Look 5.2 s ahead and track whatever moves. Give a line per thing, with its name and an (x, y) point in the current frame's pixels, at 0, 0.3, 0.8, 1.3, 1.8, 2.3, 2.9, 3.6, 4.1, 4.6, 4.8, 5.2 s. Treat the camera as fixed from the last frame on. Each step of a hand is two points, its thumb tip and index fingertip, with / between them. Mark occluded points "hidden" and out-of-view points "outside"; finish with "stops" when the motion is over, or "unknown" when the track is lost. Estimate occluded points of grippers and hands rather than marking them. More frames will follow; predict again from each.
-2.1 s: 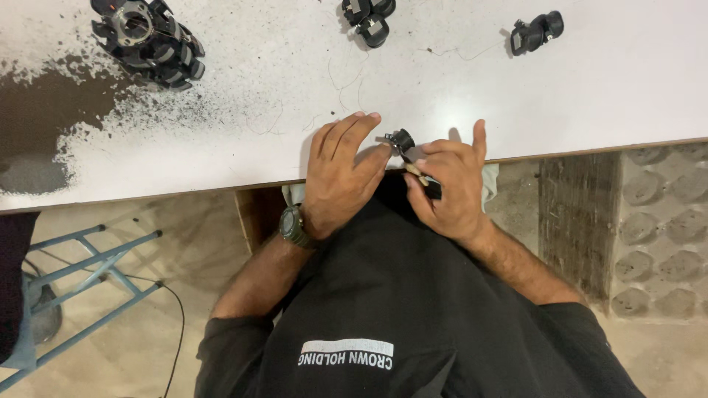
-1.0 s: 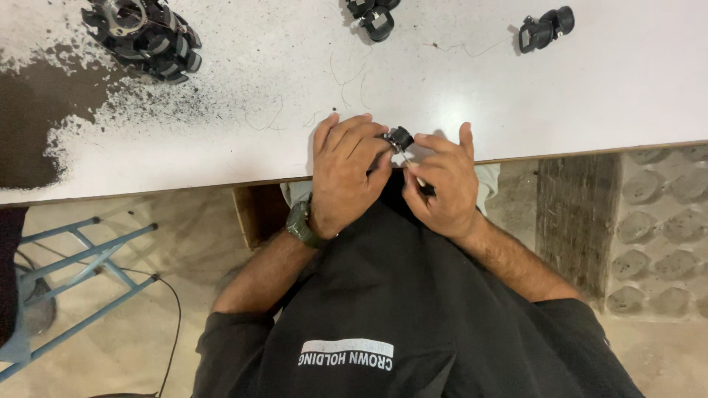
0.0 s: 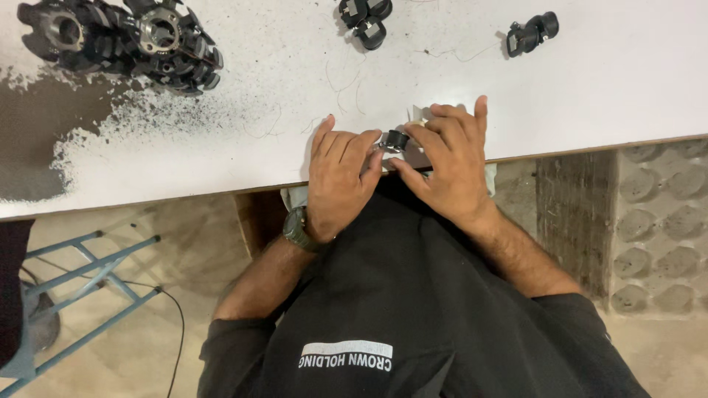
small blade with taped handle: (418, 115) (417, 127) (406, 130) (414, 183) (417, 182) (463, 112) (511, 102) (447, 102) (434, 147) (426, 154) stops
small black coil: (395, 140) (391, 143) (387, 151) (396, 153) (399, 153) (484, 57) (499, 28) (415, 125) stops
left hand: (378, 154)/(377, 135) (371, 159)/(375, 150) (369, 159)/(364, 154) (383, 163)/(375, 160) (386, 163)/(377, 159) (377, 87)/(358, 70) (509, 44)/(502, 6) (399, 145)/(407, 98) (402, 136)/(398, 130) stops
right hand: (401, 161)/(412, 133) (394, 159)/(404, 139) (392, 166)/(399, 141) (403, 176)/(406, 171) (408, 173)/(408, 171) (463, 119)/(472, 109) (508, 108)/(519, 99) (414, 144)/(435, 113) (431, 152)/(442, 143) (421, 149)/(422, 146) stops

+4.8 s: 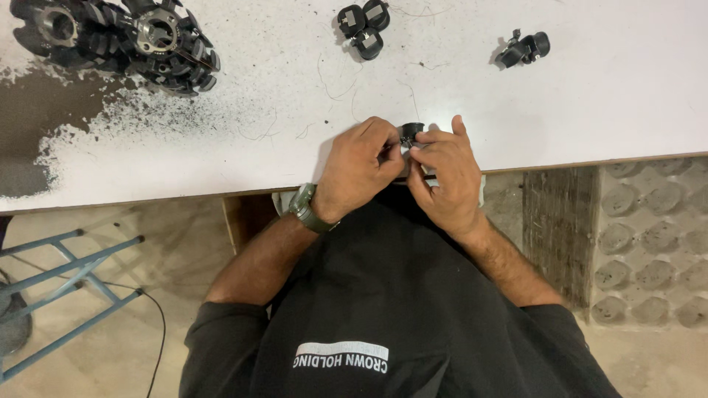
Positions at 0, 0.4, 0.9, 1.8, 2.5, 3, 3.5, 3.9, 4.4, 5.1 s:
small blade with taped handle: (418, 164) (417, 164) (455, 116) (405, 132) (400, 183) (398, 184) (394, 187) (398, 184) (400, 132) (397, 137)
small black coil: (410, 134) (411, 135) (482, 91) (487, 100) stops
small black coil: (368, 44) (368, 44) (358, 37) (384, 148) (378, 152) (378, 153) (373, 152) (373, 152) (379, 150) (381, 153)
left hand: (395, 149)/(391, 142) (395, 148)/(391, 143) (388, 37)/(343, 45) (373, 164)/(373, 151) (368, 168)/(367, 161) (367, 166)/(364, 158) (366, 165)/(365, 159) (361, 165)/(358, 156) (370, 148)/(368, 144) (355, 160)/(355, 155)
right hand: (414, 157)/(416, 155) (414, 157)/(414, 155) (458, 123)/(465, 110) (386, 165)/(396, 142) (393, 175)/(394, 170) (389, 176)/(391, 173) (390, 176)/(389, 178) (391, 173)/(387, 171) (380, 163)/(389, 143) (377, 169)/(391, 151)

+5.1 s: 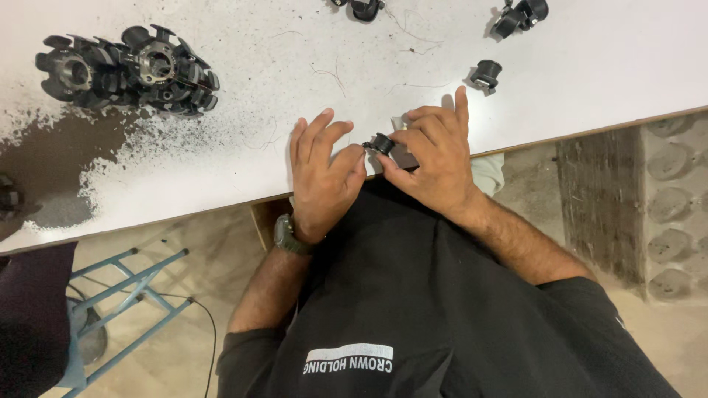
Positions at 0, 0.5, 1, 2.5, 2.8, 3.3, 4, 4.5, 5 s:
small blade with taped handle: (399, 125) (402, 126) (415, 177) (394, 124) (406, 119) (407, 118) (410, 168) (407, 169) (407, 173)
small black coil: (381, 144) (383, 147) (390, 147) (477, 43) stops
small black coil: (365, 8) (365, 8) (365, 8) (379, 150) (397, 144) (382, 141) (378, 142) stops
left hand: (359, 154)/(358, 149) (364, 155)/(360, 153) (380, 161)/(371, 157) (383, 147)/(386, 112) (371, 166)/(395, 129) (371, 157)/(372, 146) (375, 160)/(373, 150) stops
right hand: (383, 160)/(395, 139) (387, 162)/(396, 141) (405, 171)/(407, 166) (386, 168)/(387, 139) (398, 157)/(409, 134) (390, 156)/(399, 135) (400, 162)/(400, 157) (396, 162)/(396, 158) (399, 163)/(397, 165)

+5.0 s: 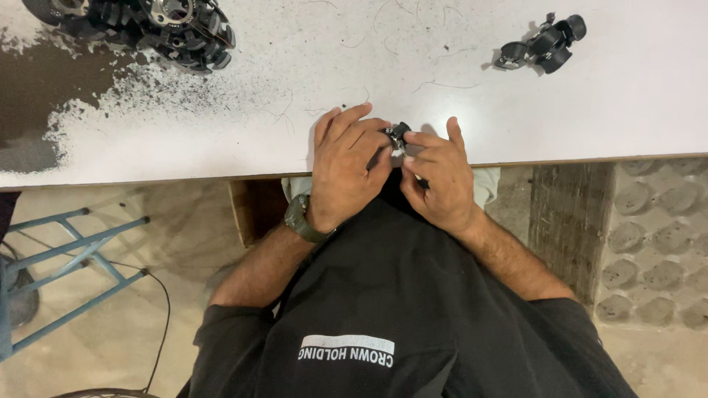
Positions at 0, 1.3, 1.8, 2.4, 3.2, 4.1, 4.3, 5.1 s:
small blade with taped handle: (416, 172) (417, 123) (417, 124) (416, 177) hidden (392, 89) (541, 22) (505, 112)
small black coil: (544, 43) (544, 43) (544, 43) (544, 43) (557, 36) hidden hidden hidden
round black stator: (174, 9) (174, 9) (174, 9) (174, 9) (174, 9) outside (244, 22) (391, 135)
round black stator: hidden hidden hidden hidden hidden (197, 12) (254, 32) (262, 81)
left hand: (385, 151)/(384, 144) (374, 149)/(377, 140) (377, 146)/(374, 142) (386, 155)/(380, 153) (308, 165)/(309, 155) (244, 18)/outside (280, 60)/outside (411, 165)/(416, 67)
right hand: (408, 161)/(410, 163) (395, 156)/(411, 137) (398, 158)/(410, 136) (405, 169)/(410, 164) (462, 83)/(461, 66) (372, 91)/(369, 83) (542, 25)/(553, 12) (501, 120)/(525, 107)

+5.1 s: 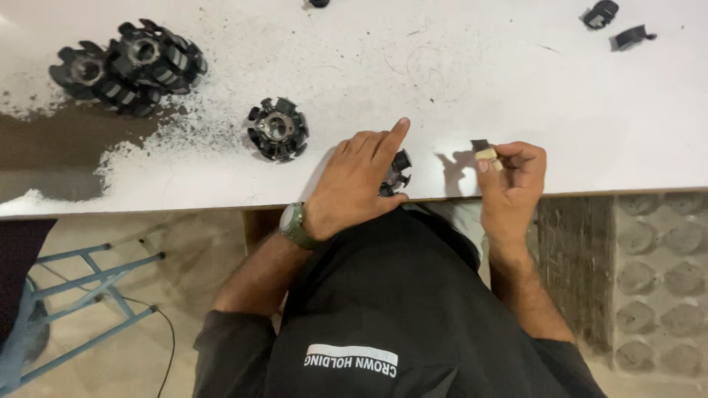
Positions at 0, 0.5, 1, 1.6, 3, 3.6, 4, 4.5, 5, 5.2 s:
small blade with taped handle: (486, 155) (421, 187) (420, 190) (420, 187) (423, 178) (419, 189) (414, 191) (413, 192) (480, 158) (525, 123)
round black stator: (385, 174) (392, 174) (389, 174) (391, 173) (389, 175) (393, 180) (393, 181) (390, 182) (458, 159) (504, 122)
round black stator: (277, 128) (277, 128) (277, 128) (277, 128) (277, 128) (277, 128) (277, 128) (277, 128) (277, 128) (301, 128)
left hand: (404, 200)/(404, 118) (394, 180)/(388, 168) (388, 183)/(388, 172) (394, 177)/(388, 172) (382, 168)/(386, 154) (381, 170)/(383, 158) (378, 176)/(380, 161) (375, 182)/(377, 170) (310, 146)/(237, 81) (333, 155)/(275, 73)
right hand: (482, 162)/(502, 151) (417, 190)/(427, 179) (411, 187)/(413, 175) (412, 185)/(416, 175) (414, 174)/(421, 167) (409, 186)/(415, 179) (406, 188)/(408, 178) (404, 184)/(404, 178) (472, 155)/(481, 150) (519, 129)/(532, 121)

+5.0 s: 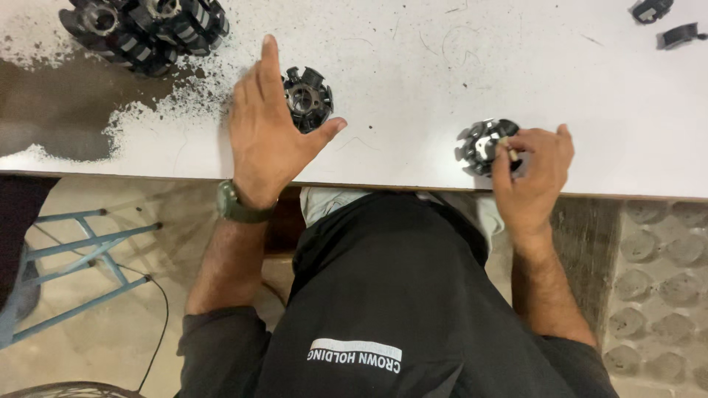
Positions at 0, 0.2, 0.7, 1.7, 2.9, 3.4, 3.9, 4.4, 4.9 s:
small blade with taped handle: (508, 149) (562, 116) (449, 162) (439, 177) (440, 177) (439, 174) (445, 166) (449, 161) (446, 174)
round black stator: (488, 148) (544, 114) stops
round black stator: (303, 98) (329, 101) (411, 162) (409, 158) (409, 159) (409, 159) (408, 159) (414, 159) (417, 163)
left hand: (334, 122)/(267, 43) (357, 134)/(308, 38) (423, 176)/(410, 152) (408, 162)/(405, 150) (412, 162)/(406, 157) (409, 159)/(403, 153) (411, 158)/(406, 142) (399, 145)/(403, 136) (407, 151)/(409, 141)
right hand: (499, 145)/(510, 141) (553, 122)/(570, 115) (439, 160)/(448, 151) (430, 175)/(438, 165) (432, 172)/(436, 164) (432, 173)/(433, 162) (436, 165)/(442, 155) (437, 160)/(445, 151) (433, 171)/(444, 163)

